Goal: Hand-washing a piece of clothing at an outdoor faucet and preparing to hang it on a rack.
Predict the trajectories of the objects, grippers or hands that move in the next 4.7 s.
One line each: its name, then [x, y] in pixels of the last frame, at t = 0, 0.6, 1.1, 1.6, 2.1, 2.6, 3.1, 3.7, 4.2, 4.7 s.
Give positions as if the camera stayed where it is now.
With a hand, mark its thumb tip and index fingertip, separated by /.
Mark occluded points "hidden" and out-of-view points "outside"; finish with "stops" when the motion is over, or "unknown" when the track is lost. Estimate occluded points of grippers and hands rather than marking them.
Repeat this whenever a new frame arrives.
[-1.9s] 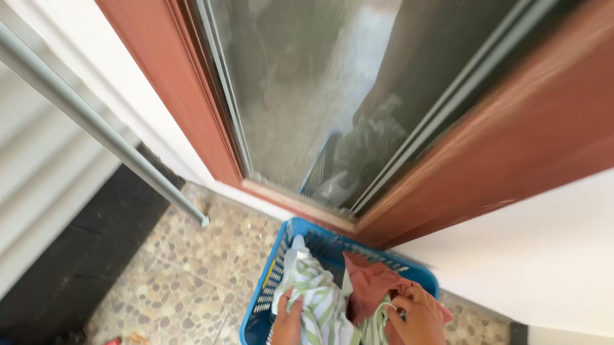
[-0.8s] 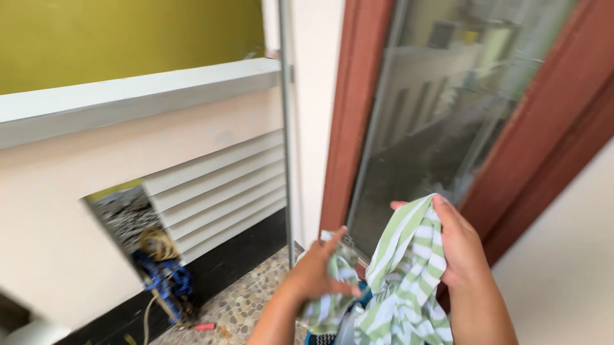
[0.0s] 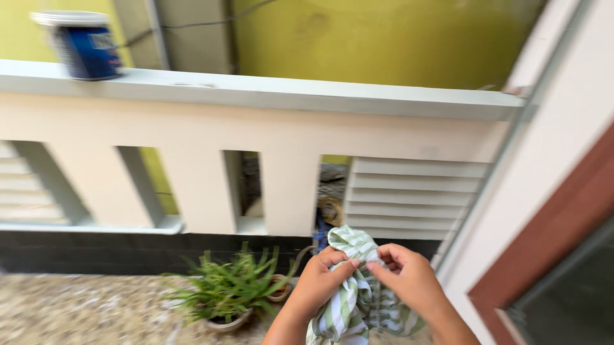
green and white striped garment: [347, 292] [285, 271] [221, 277] [174, 225] [148, 222] [118, 236] [121, 206] [113, 185] [99, 187] [100, 185]
left hand: [355, 264]/[361, 260] [259, 242]/[256, 260] [173, 277]/[175, 270] [109, 249]/[109, 249] [112, 240]/[109, 245] [90, 219]/[106, 228] [104, 195]/[101, 196] [98, 184]/[102, 178] [17, 185]/[28, 186] [46, 172]/[54, 170]
right hand: [370, 264]/[372, 258] [308, 201]/[301, 206] [238, 235]/[226, 231] [190, 184]/[190, 193] [158, 171]/[157, 178] [116, 223]/[122, 225] [117, 193]/[118, 202] [118, 181]/[104, 177] [120, 179]/[126, 185] [98, 175]/[94, 178]

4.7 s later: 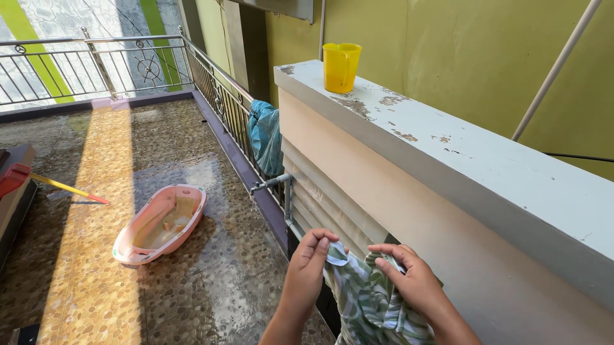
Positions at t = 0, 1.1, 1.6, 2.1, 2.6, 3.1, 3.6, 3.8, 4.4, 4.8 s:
green and white striped garment: [365, 302] [357, 279] [374, 290] [346, 300] [360, 282] [335, 308] [338, 311] [332, 303] [328, 306] [324, 303]
left hand: [325, 238]/[336, 237] [305, 223]/[292, 205] [354, 272]/[356, 262] [343, 254]/[335, 227] [360, 280]/[349, 265] [331, 255]/[336, 268] [335, 256]/[335, 269] [340, 265]/[327, 269] [316, 249]/[324, 242] [343, 275]/[335, 254]
right hand: [377, 262]/[370, 254] [385, 265]/[384, 267] [390, 264]/[392, 251] [381, 264]/[377, 267] [384, 237]/[371, 247] [350, 284]/[355, 263] [356, 269]/[362, 263] [354, 272]/[361, 271] [350, 310]/[356, 293] [357, 291]/[349, 272]

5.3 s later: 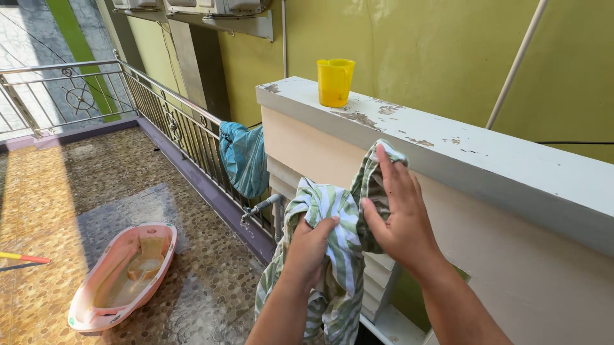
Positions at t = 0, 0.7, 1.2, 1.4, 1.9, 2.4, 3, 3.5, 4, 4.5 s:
green and white striped garment: [321, 254] [355, 233] [322, 262] [320, 261] [331, 263] [306, 281] [270, 268] [259, 264] [263, 268] [244, 275]
green and white striped garment: [376, 192] [412, 160] [407, 149] [407, 149] [407, 149] [407, 149] [407, 149] [407, 149] hidden hidden
left hand: [334, 219]/[330, 201] [354, 197]/[354, 185] [341, 219]/[339, 214] [326, 216]/[320, 214] [340, 237]/[342, 231] [286, 254]/[280, 252] [254, 227]/[265, 221] [278, 261]/[268, 244] [267, 258]/[256, 256] [254, 255]/[252, 254]
right hand: [363, 206]/[379, 151] [422, 154]/[421, 148] [342, 271]/[338, 259] [336, 269]/[340, 243] [327, 304]/[321, 294] [338, 270]/[330, 257] [321, 281]/[307, 257] [284, 234]/[280, 239] [282, 231]/[280, 234] [268, 268]/[267, 266]

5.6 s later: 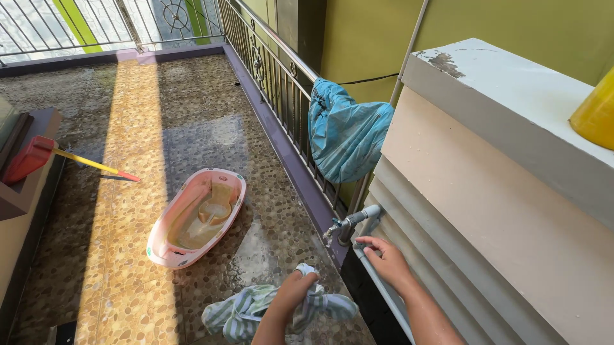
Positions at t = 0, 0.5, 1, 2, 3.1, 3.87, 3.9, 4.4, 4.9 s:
green and white striped garment: [273, 307] [327, 291] [331, 268] [330, 257] [330, 263] [320, 280] [317, 284] [308, 298] [322, 280]
metal faucet handle: [336, 223] hidden hidden hidden hidden [328, 212] [328, 220] [319, 226] [319, 226]
left hand: [315, 276]/[313, 284] [317, 256]/[309, 244] [322, 255]/[319, 252] [326, 248]/[316, 236] [318, 260]/[312, 250] [303, 263]/[306, 263] [300, 267]/[303, 265] [327, 298]/[329, 292] [310, 282]/[319, 285]
right hand: [366, 251]/[357, 240] [339, 264]/[348, 265] [332, 240]/[338, 240] [332, 251]/[332, 244] [344, 251]/[341, 247] [326, 280]/[323, 272] [331, 283]/[326, 275] [342, 279]/[331, 283] [343, 298]/[335, 301]

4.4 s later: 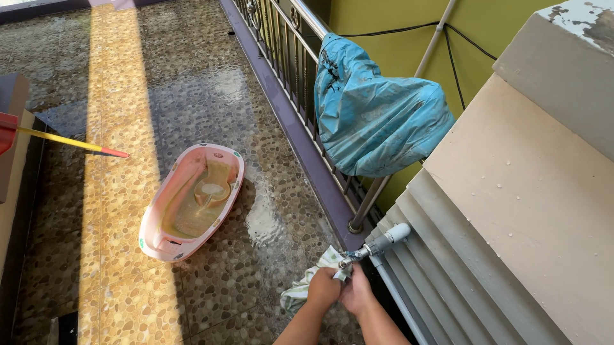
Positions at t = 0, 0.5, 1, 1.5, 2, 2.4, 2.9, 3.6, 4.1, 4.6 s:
green and white striped garment: [315, 280] [330, 261] [333, 274] [329, 273] [349, 266] [355, 281] [350, 288] [345, 286] [330, 256] [327, 260]
metal faucet handle: [344, 263] [344, 263] [344, 263] [344, 263] [344, 263] [344, 263] [344, 263] [344, 263] [348, 252] [353, 242]
left hand: [335, 280]/[337, 273] [317, 262]/[326, 264] [314, 257]/[325, 263] [310, 261]/[317, 263] [338, 257]/[355, 259] [353, 269]/[344, 258] [339, 269]/[333, 290] [326, 267]/[349, 276] [343, 245]/[354, 251] [334, 246]/[348, 248]
right hand: [351, 261]/[339, 265] [352, 281]/[343, 283] [341, 271]/[338, 265] [344, 269]/[351, 271] [348, 268]/[354, 253] [370, 280]/[363, 279] [357, 287]/[352, 278] [352, 288]/[350, 278] [355, 263]/[355, 252] [351, 252]/[357, 242]

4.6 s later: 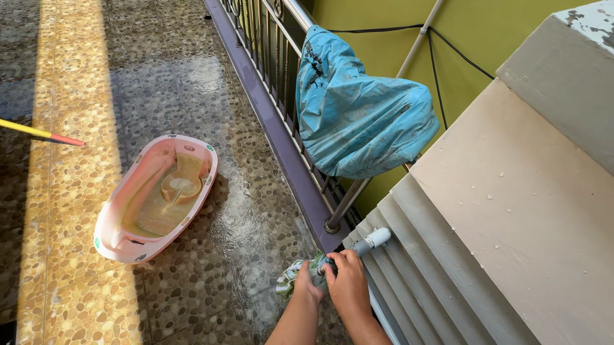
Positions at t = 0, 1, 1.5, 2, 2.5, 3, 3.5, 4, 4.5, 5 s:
green and white striped garment: [299, 275] [306, 289] [333, 265] [388, 258] [409, 277] [400, 247] [410, 261] [435, 263] [427, 263] [435, 263]
metal faucet handle: [329, 265] [336, 272] [361, 300] outside hidden hidden hidden hidden hidden hidden
left hand: [306, 260]/[321, 261] [314, 282]/[303, 271] [328, 246]/[334, 237] [377, 223]/[382, 224] [413, 254]/[412, 237] [368, 226]/[386, 232] [389, 229]/[405, 231] [413, 208]/[464, 227] [409, 208]/[453, 222] [417, 211]/[464, 224]
right hand: [324, 267]/[330, 257] [327, 252]/[338, 251] [362, 228]/[347, 231] [391, 231]/[411, 235] [432, 246]/[442, 257] outside outside outside [554, 276]/[576, 266] [583, 272]/[599, 239]

